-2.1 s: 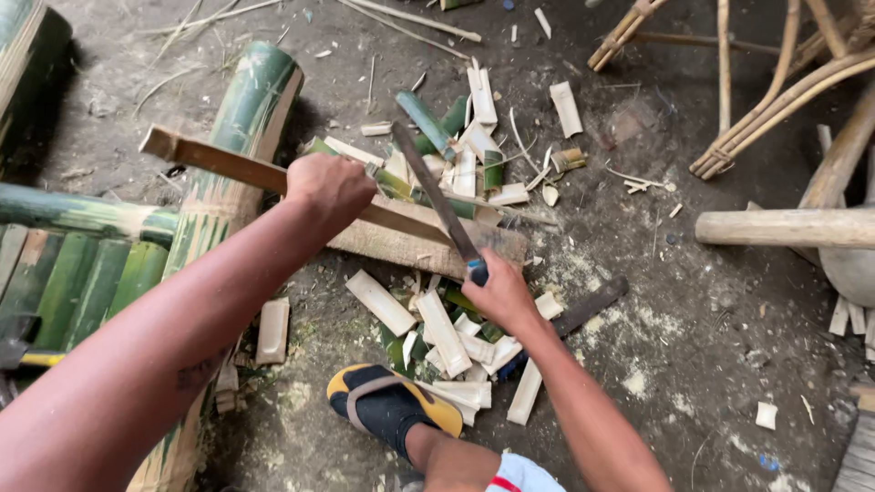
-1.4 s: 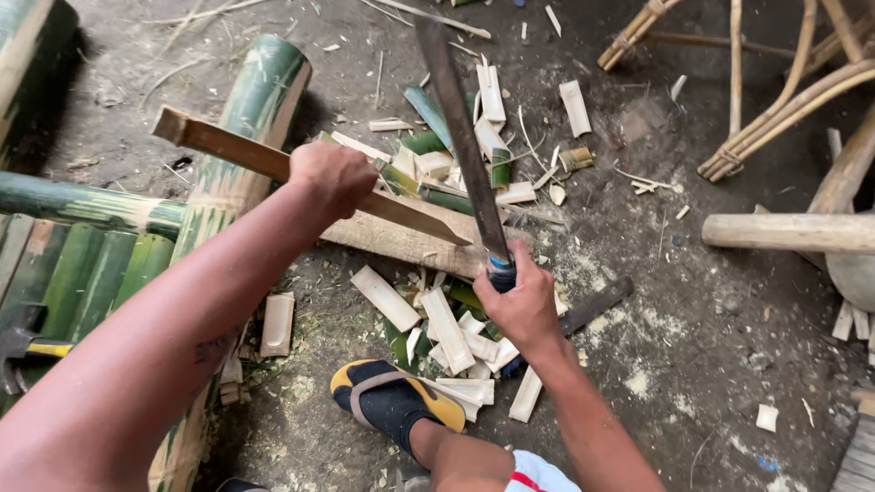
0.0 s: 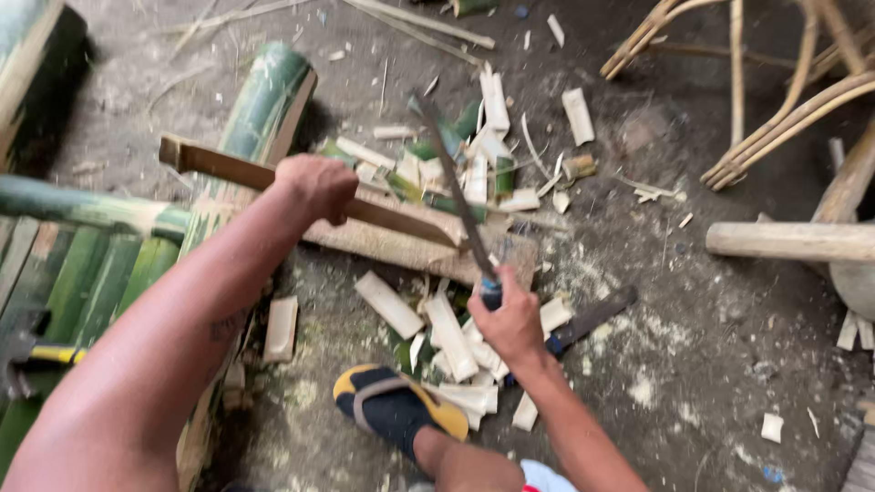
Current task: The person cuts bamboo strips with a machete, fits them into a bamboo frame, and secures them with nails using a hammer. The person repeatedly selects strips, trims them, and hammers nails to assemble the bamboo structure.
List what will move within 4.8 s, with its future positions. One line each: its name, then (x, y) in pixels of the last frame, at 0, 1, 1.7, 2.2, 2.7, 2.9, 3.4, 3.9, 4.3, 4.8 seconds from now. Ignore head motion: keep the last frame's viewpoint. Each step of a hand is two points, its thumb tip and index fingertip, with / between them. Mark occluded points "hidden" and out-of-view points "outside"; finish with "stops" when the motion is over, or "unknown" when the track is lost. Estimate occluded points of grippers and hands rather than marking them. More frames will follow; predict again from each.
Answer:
machete with blue-banded handle: (459, 202) (459, 230) (386, 269) (411, 256) (385, 248) (325, 248) (304, 269) (285, 265) (281, 251) (288, 241)
pointed bamboo strip: (308, 194) (308, 195) (298, 324) (312, 312) (220, 252) (155, 261) (136, 255) (136, 249) (133, 250) (138, 255)
left hand: (335, 223)/(331, 209) (339, 229)/(331, 206) (322, 313)/(312, 321) (324, 301)/(320, 333) (202, 250)/(230, 254) (133, 251)/(159, 247) (80, 219)/(1, 239) (91, 221)/(25, 240) (93, 223)/(30, 240) (100, 225)/(23, 242)
right hand: (479, 296)/(487, 286) (469, 302)/(483, 285) (406, 314)/(414, 321) (432, 311)/(434, 313) (395, 291)/(398, 296) (345, 293)/(357, 301) (327, 316)/(340, 318) (313, 311)/(325, 313) (311, 303)/(323, 305) (326, 288)/(337, 285)

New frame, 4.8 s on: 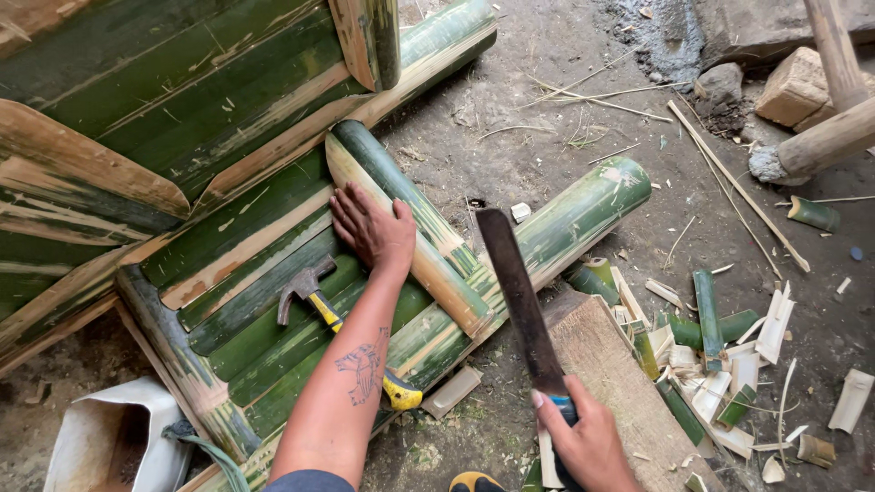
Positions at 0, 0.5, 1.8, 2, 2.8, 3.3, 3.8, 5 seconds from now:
machete with blue-banded handle: (530, 328) (519, 269) (562, 216) (566, 239) (637, 481) (641, 415) (639, 414) (715, 426)
pointed bamboo strip: (402, 239) (408, 238) (407, 245) (397, 242) (500, 434) (509, 448) (518, 444) (560, 457)
left hand: (397, 201)/(348, 183) (402, 202)/(353, 181) (400, 206)/(355, 183) (395, 207)/(356, 180) (536, 434)/(535, 410) (542, 457)/(537, 436) (545, 457)/(538, 435) (531, 469)/(539, 455)
right hand: (541, 400)/(545, 398) (568, 312)/(567, 315) (603, 190)/(570, 189) (620, 237)/(614, 231) outside (587, 483)/(602, 474) (586, 483)/(604, 477) outside

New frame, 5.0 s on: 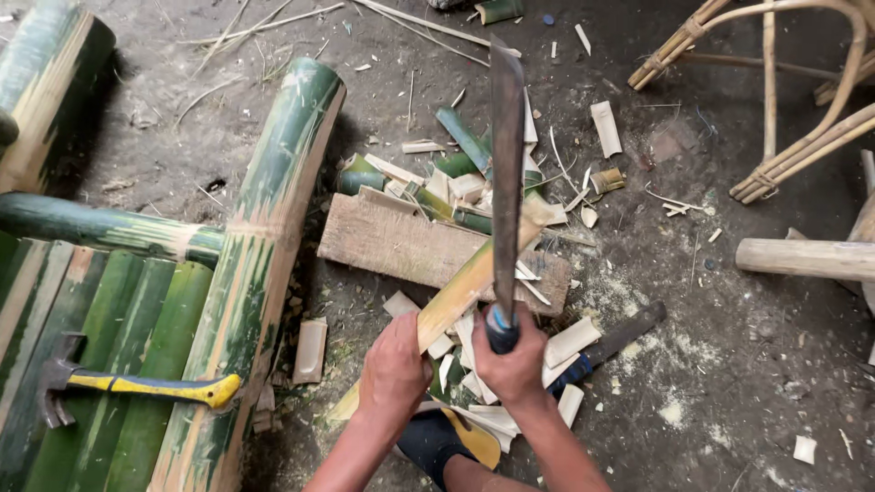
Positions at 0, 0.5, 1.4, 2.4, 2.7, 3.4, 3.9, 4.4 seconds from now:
machete with blue-banded handle: (506, 205) (499, 201) (486, 238) (466, 225) (479, 266) (464, 245) (452, 242) (456, 242)
pointed bamboo strip: (431, 321) (447, 306) (435, 323) (424, 315) (387, 346) (417, 343) (414, 355) (412, 350)
left hand: (415, 348)/(413, 333) (415, 351)/(412, 336) (423, 339)/(415, 327) (426, 346)/(416, 323) (405, 341)/(397, 318) (433, 343)/(410, 332) (438, 331)/(417, 323) (443, 335)/(413, 319)
right hand: (476, 321)/(487, 317) (485, 324)/(492, 318) (480, 315)/(491, 304) (467, 315)/(475, 308) (462, 332)/(466, 336) (457, 329)/(468, 327) (452, 325)/(464, 318) (456, 333)/(463, 334)

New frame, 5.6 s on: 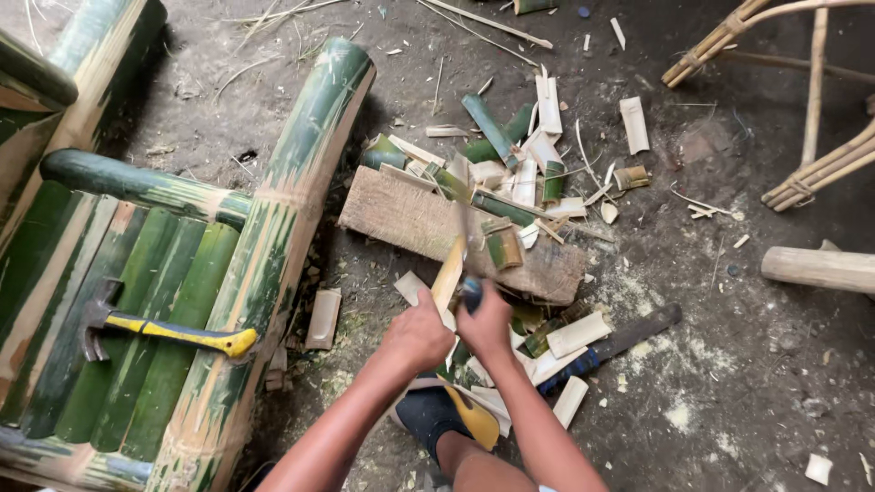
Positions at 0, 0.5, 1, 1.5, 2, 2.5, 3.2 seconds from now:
machete with blue-banded handle: (466, 235) (459, 221) (459, 232) (469, 242) (475, 251) (473, 248) (469, 227)
pointed bamboo strip: (427, 328) (422, 324) (419, 325) (413, 320) (354, 299) (345, 271) (164, 216)
left hand: (439, 328)/(420, 301) (431, 339)/(420, 308) (430, 341)/(421, 306) (419, 343)/(407, 297) (375, 286)/(371, 271) (365, 266)/(366, 263) (197, 232)/(205, 187)
right hand: (463, 295)/(470, 289) (458, 295)/(466, 281) (462, 298)/(469, 295) (457, 313)/(465, 307) (472, 289)/(479, 290) (474, 288)/(485, 294) (448, 290)/(468, 261)

